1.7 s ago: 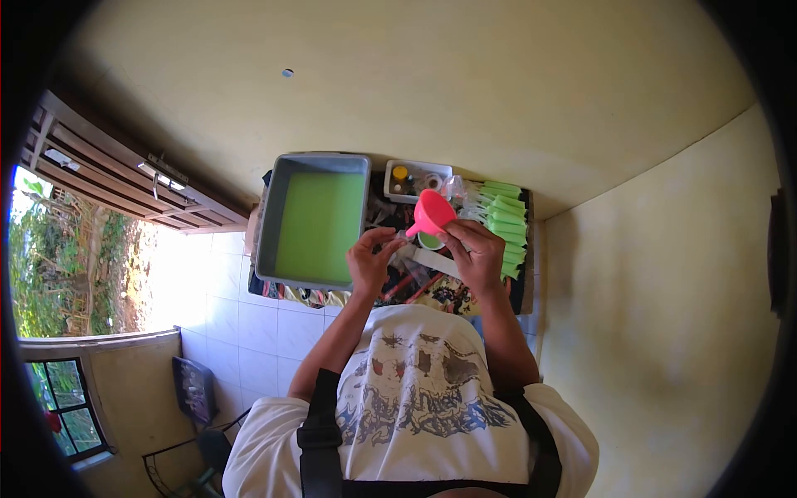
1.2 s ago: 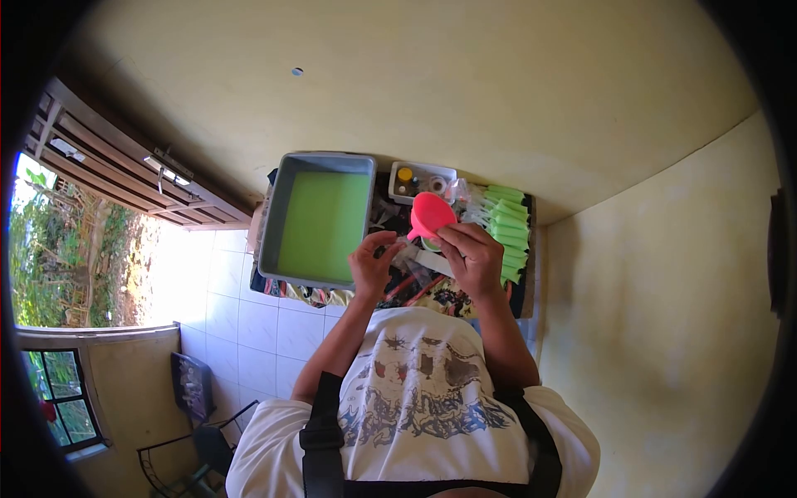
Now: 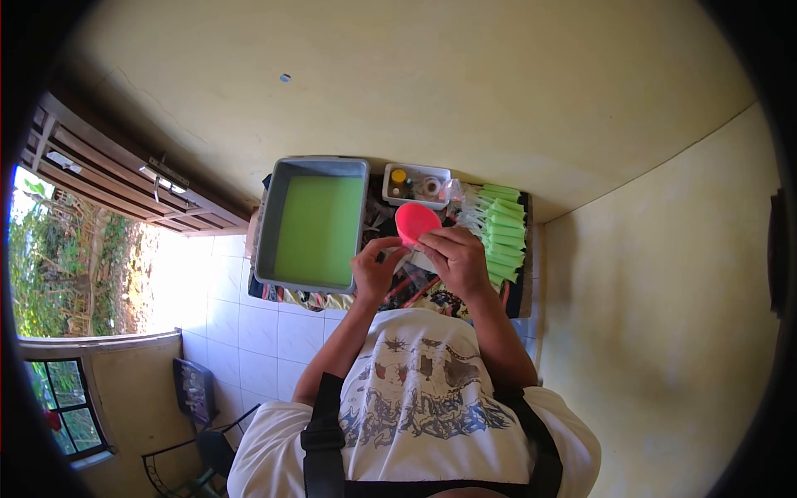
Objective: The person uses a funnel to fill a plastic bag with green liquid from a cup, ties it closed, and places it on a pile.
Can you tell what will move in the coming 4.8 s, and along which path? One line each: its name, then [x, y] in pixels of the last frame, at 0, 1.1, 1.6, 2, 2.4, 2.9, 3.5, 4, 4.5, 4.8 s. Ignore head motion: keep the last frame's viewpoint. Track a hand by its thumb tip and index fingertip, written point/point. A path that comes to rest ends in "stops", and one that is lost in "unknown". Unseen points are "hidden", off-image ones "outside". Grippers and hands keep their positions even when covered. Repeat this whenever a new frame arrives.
pink plastic funnel: [417, 224] [394, 234] [332, 252] [263, 253] [235, 247] [248, 234] [349, 193] [386, 189] [393, 191] [393, 192]
translucent plastic cup: hidden hidden [425, 235] [321, 211] [326, 212] [300, 215] [370, 172] [408, 172] [416, 172] [415, 172]
narrow clear plastic bag: [405, 256] hidden [335, 281] [285, 263] [297, 253] [315, 239] [340, 221] [384, 222] [395, 223] [394, 224]
left hand: [404, 250]/[396, 241] [395, 252]/[388, 229] [346, 268]/[322, 249] [282, 268]/[253, 251] [252, 261]/[226, 246] [263, 250]/[241, 232] [354, 214]/[342, 183] [389, 210]/[381, 176] [397, 210]/[390, 175] [396, 210]/[389, 176]
right hand: [420, 248]/[422, 237] [404, 258]/[402, 242] [417, 247]/[437, 219] [323, 226]/[325, 189] [322, 228]/[307, 216] [306, 232]/[309, 192] [390, 196]/[375, 145] [428, 194]/[411, 143] [433, 196]/[418, 145] unknown

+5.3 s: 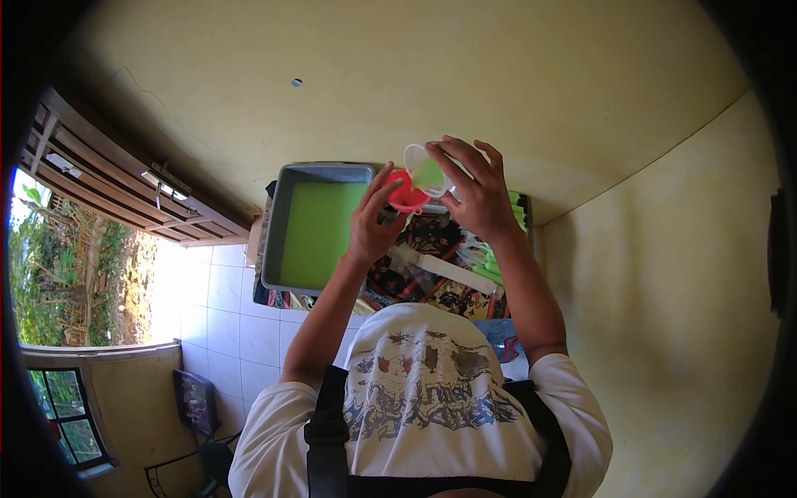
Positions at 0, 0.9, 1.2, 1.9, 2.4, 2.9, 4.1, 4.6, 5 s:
pink plastic funnel: [406, 192] [390, 204] [393, 208] [438, 224] [429, 233] stops
translucent plastic cup: [428, 171] [430, 237] stops
narrow clear plastic bag: [406, 223] [397, 232] [396, 236] [401, 246] [404, 242] [408, 241] [427, 258] [456, 269] [470, 250]
left hand: [406, 211]/[401, 177] [392, 224]/[372, 187] [392, 229]/[365, 191] [401, 234]/[385, 207] [405, 235]/[397, 217] [413, 249]/[415, 227] [420, 268]/[423, 268] [442, 258]/[449, 259] [462, 258]/[462, 259]
right hand: [447, 189]/[428, 145] [424, 249]/[441, 219] [420, 243]/[448, 204] [437, 236]/[454, 203] [404, 251]/[405, 231] [404, 238]/[404, 233] [440, 250]/[434, 245] [475, 286]/[470, 286] [475, 239]/[476, 232]

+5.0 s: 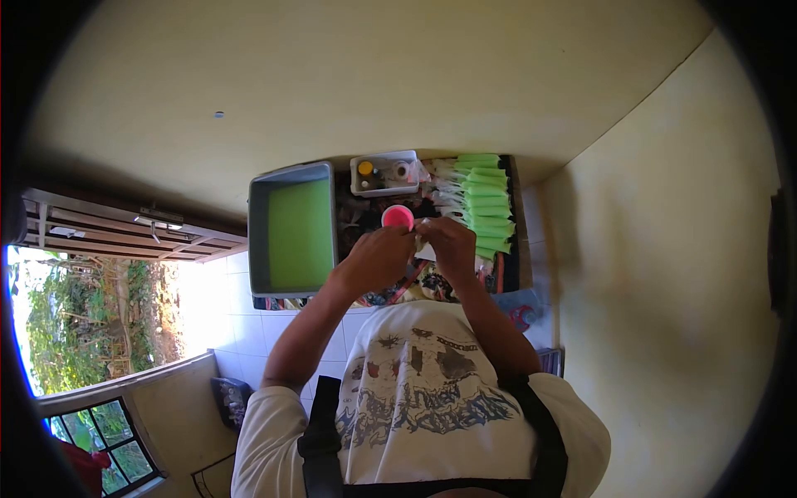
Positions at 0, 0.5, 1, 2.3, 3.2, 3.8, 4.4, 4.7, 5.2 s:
narrow clear plastic bag: [415, 243] [410, 247] [413, 261] [384, 245] [339, 247] [339, 248] [400, 247] [465, 221] [477, 225]
left hand: [404, 254]/[406, 254] [405, 242]/[403, 245] [394, 247]/[392, 247] [378, 241]/[382, 243] [346, 246]/[346, 236] [338, 248]/[339, 246] [393, 232]/[400, 235] [447, 216]/[450, 211] [451, 237]/[451, 226]
right hand: [418, 229]/[420, 220] [409, 239]/[408, 231] [401, 250]/[401, 239] [388, 249]/[387, 237] [343, 235]/[343, 233] [355, 223]/[351, 223] [398, 262]/[408, 234] [472, 229]/[473, 217] [484, 228]/[486, 208]

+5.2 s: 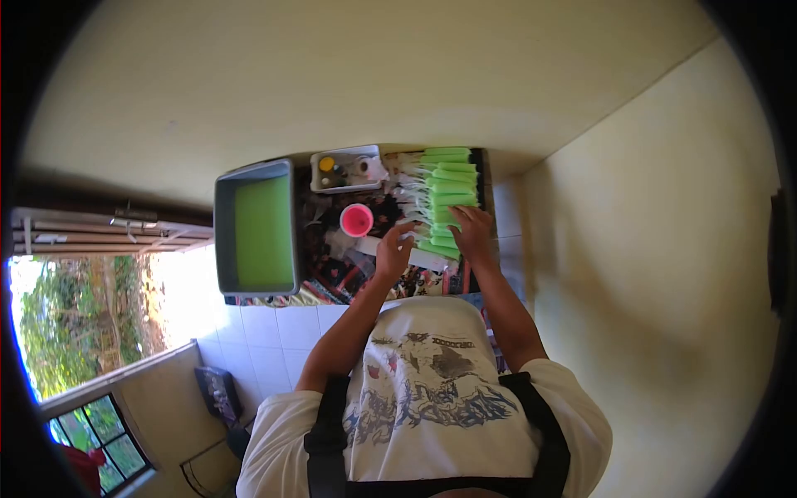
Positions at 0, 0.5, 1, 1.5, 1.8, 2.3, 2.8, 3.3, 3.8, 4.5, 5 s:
pink plastic funnel: [356, 220] [356, 220] [356, 220] [356, 220] [356, 220] [355, 220] [342, 221] [299, 232] [254, 242] [231, 264] [209, 269]
translucent plastic cup: [356, 223] [356, 223] [356, 223] [356, 223] [356, 223] [356, 223] [356, 223] [356, 223] [356, 223] [354, 221] [264, 217]
narrow clear plastic bag: hidden hidden [316, 254] [329, 258] [333, 272] [326, 258] [305, 260] [296, 261] [252, 268] [225, 290] [210, 288]
left hand: [410, 239]/[411, 227] [320, 264]/[322, 253] [304, 262]/[307, 253] [323, 256]/[328, 258] [318, 230]/[326, 230] [322, 265]/[315, 252] [301, 264]/[291, 252] [295, 257]/[287, 243] [264, 260]/[231, 236] [233, 280]/[211, 264] [215, 283]/[189, 270]
right hand: [449, 228]/[450, 208] [368, 267]/[363, 258] [352, 268]/[355, 258] [336, 277]/[330, 267] [347, 289]/[337, 279] [358, 246]/[354, 232] [351, 235]/[352, 228] [303, 256]/[300, 251] [253, 267]/[245, 259] [350, 238]/[362, 205] [264, 234]/[260, 196]

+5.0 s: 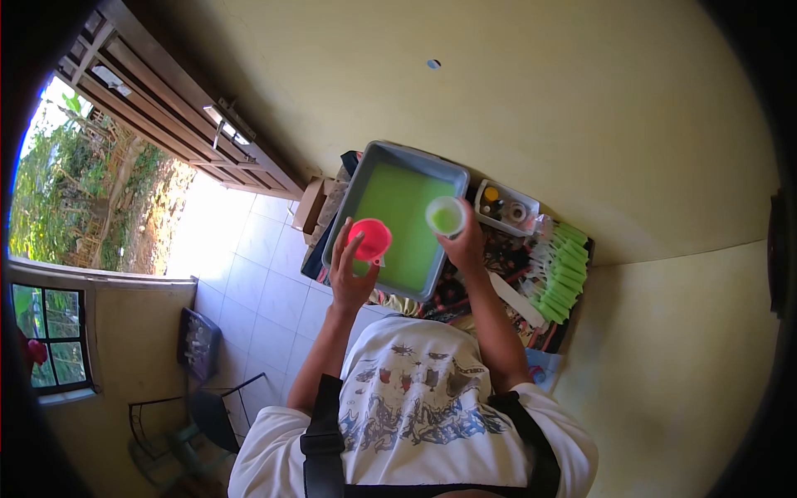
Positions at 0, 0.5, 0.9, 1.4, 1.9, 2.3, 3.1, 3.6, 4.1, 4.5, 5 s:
pink plastic funnel: [369, 239] [341, 240] [345, 240] [426, 229] [491, 232] [513, 240] [512, 245] [497, 248] [499, 255] [544, 256] [517, 260]
translucent plastic cup: [446, 217] [422, 213] [393, 223] [459, 214] [526, 222] [554, 231] [544, 246] [511, 251] [516, 262] stops
narrow clear plastic bag: [375, 264] [387, 261] [397, 259] [411, 256] [481, 270] [508, 275] [512, 284] [503, 282] [498, 288] [506, 286] [507, 278]
left hand: [373, 258]/[362, 231] [349, 257]/[333, 231] [350, 258]/[335, 231] [422, 253]/[422, 218] [483, 252]/[500, 217] [508, 259]/[526, 227] [509, 267]/[524, 236] [498, 270]/[501, 232] [500, 279]/[491, 235] [506, 276]/[501, 242] [514, 271]/[514, 251]
right hand: [436, 232]/[462, 197] [411, 225]/[396, 206] [392, 240]/[401, 199] [470, 232]/[467, 191] [539, 236]/[530, 206] [561, 242]/[557, 218] [532, 260]/[567, 232] [501, 262]/[532, 238] [513, 296]/[551, 252] [539, 268]/[571, 241] [497, 283]/[508, 264]

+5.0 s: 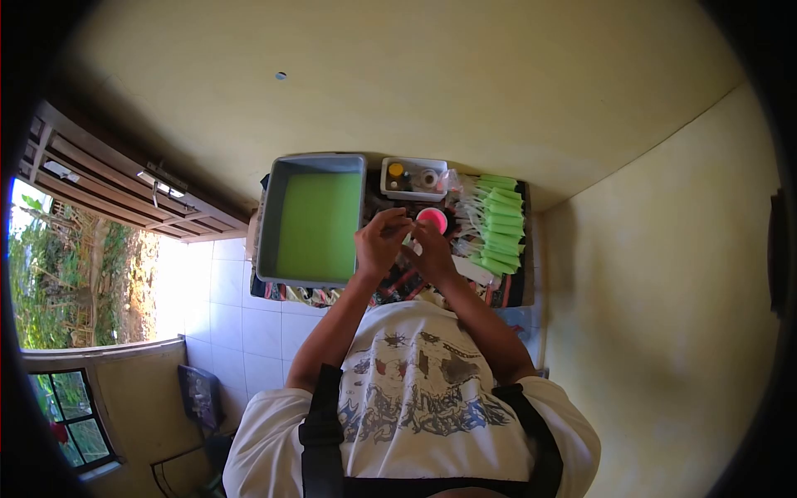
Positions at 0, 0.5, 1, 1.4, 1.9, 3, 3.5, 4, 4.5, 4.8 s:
narrow clear plastic bag: [407, 238] [419, 239] [449, 244] [464, 242] [478, 260] [430, 274] [424, 286] [449, 253] [468, 236] [455, 247]
left hand: [409, 229]/[401, 209] [424, 245]/[426, 223] [449, 245]/[456, 233] [454, 247]/[460, 234] [471, 250]/[485, 257] [423, 265]/[419, 263] [417, 264]/[412, 263] [447, 252]/[445, 245] [464, 228]/[465, 221] [448, 231]/[448, 233]
right hand: [403, 246]/[405, 224] [416, 234]/[415, 221] [454, 239]/[455, 241] [478, 234]/[477, 237] [477, 262]/[483, 266] [434, 250]/[428, 249] [418, 266]/[419, 259] [451, 249]/[455, 246] [467, 232]/[467, 228] [458, 236]/[460, 228]

